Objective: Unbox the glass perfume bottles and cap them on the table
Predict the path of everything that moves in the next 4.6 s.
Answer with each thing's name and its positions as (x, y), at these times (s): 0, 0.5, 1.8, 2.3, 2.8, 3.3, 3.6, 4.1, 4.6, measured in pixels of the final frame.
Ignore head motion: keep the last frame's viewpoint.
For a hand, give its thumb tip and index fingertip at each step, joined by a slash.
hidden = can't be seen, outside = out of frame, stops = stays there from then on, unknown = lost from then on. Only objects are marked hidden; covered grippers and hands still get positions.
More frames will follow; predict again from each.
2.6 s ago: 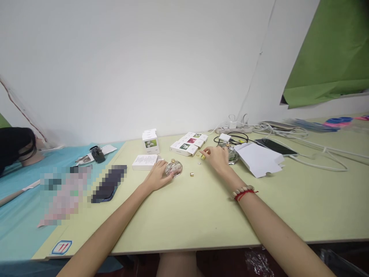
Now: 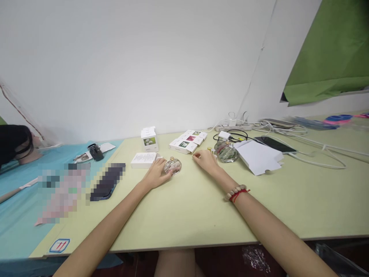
small gold cap: (194, 155) (203, 142) (194, 157) (194, 157) (194, 157) (197, 156) (199, 155) hidden hidden
right hand: (195, 156)/(194, 158) (203, 144)/(203, 140) (194, 156)/(195, 159) (196, 159)/(194, 159) (196, 159)/(194, 160) (197, 158)/(197, 157) (198, 157)/(197, 155) (195, 159)/(192, 158) (194, 157)/(195, 156)

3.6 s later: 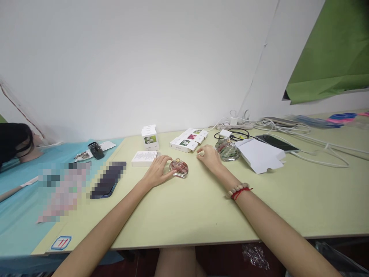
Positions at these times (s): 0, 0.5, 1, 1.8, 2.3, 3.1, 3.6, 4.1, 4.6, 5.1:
round glass perfume bottle with red pattern: (179, 168) (179, 168) (178, 168) (187, 158) (199, 150) (229, 158) (235, 159) (241, 160) (237, 158) (233, 157)
left hand: (175, 171)/(174, 162) (175, 171)/(174, 162) (175, 172)/(172, 168) (172, 169)/(170, 172) (171, 168)/(170, 172) (171, 169)/(170, 172) (171, 169)/(169, 173) (171, 169)/(170, 173) (170, 170)/(170, 172) (160, 164)/(152, 155)
right hand: (199, 156)/(198, 153) (196, 157)/(193, 156) (195, 156)/(196, 155) (185, 157)/(182, 151) (199, 151)/(197, 146) (212, 149)/(207, 143) (219, 146)/(213, 142) (225, 144)/(220, 144) (231, 146)/(225, 146) (211, 146)/(208, 150)

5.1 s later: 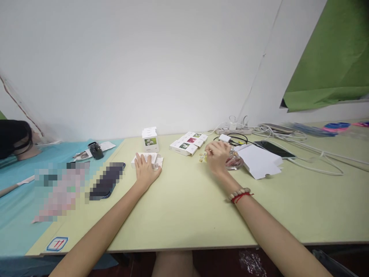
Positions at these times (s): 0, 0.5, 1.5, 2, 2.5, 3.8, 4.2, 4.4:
white perfume box with red picture: (146, 160) (168, 165) (168, 167) (169, 167) (170, 164) (167, 161) (164, 158) (168, 160)
white cardboard insert: hidden hidden hidden hidden hidden (177, 154) (188, 146) (190, 145)
left hand: (160, 166)/(152, 157) (173, 175)/(170, 163) (174, 177)/(169, 160) (174, 177)/(169, 161) (174, 175)/(168, 158) (165, 169)/(160, 153) (162, 167)/(158, 151) (163, 169)/(163, 153)
right hand: (210, 150)/(207, 153) (187, 165)/(182, 170) (176, 166)/(178, 173) (177, 165)/(177, 171) (179, 162)/(176, 167) (178, 159)/(179, 160) (206, 140)/(204, 140) (211, 139)/(210, 138)

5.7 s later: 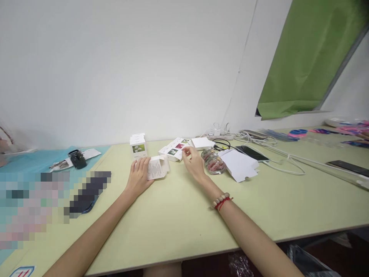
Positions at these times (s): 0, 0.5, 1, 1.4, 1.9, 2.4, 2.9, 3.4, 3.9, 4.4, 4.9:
white perfume box with red picture: (157, 167) (158, 168) (158, 171) (175, 153) (178, 153) (178, 150) stops
left hand: (152, 176)/(152, 160) (157, 179)/(151, 156) (141, 163)/(144, 161) (133, 164)/(135, 161) (137, 167)/(137, 162) (141, 169)/(141, 164) (144, 173)/(144, 167) (139, 166)/(133, 160) (140, 159)/(134, 156) (138, 160)/(132, 153) (142, 164)/(140, 157)
right hand: (184, 154)/(183, 150) (160, 183)/(167, 152) (172, 172)/(164, 161) (176, 157)/(180, 155) (177, 158)/(187, 152) (179, 157)/(189, 151) (173, 159)/(181, 150) (179, 162)/(177, 159) (176, 167)/(171, 164) (173, 169)/(168, 166) unknown

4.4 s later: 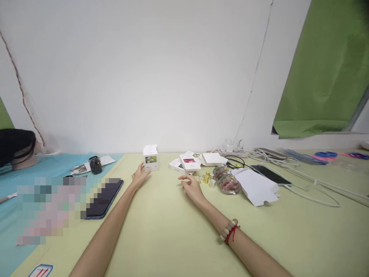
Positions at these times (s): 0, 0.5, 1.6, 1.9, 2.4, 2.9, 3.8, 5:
white perfume box with green picture: (151, 162) (155, 161) (156, 162) (156, 162) (156, 162) (164, 165) (176, 180) (170, 180)
left hand: (150, 170)/(144, 163) (153, 175)/(152, 168) (159, 180)/(160, 174) (159, 181)/(159, 174) (160, 181)/(160, 175) (163, 182)/(164, 179) (174, 194)/(171, 186) (170, 188)/(170, 169)

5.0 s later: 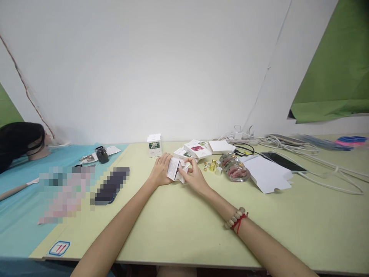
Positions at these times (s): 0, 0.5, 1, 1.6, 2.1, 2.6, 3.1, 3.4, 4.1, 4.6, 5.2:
white perfume box with green picture: (175, 168) (173, 167) (172, 166) (174, 166) (172, 166) (173, 167) (171, 165) (171, 165) (157, 162) stops
round glass perfume bottle with green pattern: hidden hidden hidden hidden hidden hidden (179, 165) (180, 166) (182, 173) (178, 174) (178, 173)
left hand: (175, 176)/(174, 158) (176, 174)/(172, 157) (175, 173)/(170, 156) (175, 174)/(172, 157) (175, 173)/(172, 157) (175, 172)/(174, 157) (172, 171)/(171, 155) (171, 171)/(170, 155) (166, 166)/(168, 154) (181, 181)/(181, 171) (177, 175)/(177, 169)
right hand: (182, 170)/(185, 163) (185, 171)/(180, 170) (180, 171)/(181, 177) (182, 172)/(184, 168) (181, 173)/(180, 164) (180, 171)/(179, 165) (185, 164)/(184, 160) (188, 163)/(188, 157) (184, 164)/(183, 161) (182, 167)/(184, 159) (182, 169)/(183, 156)

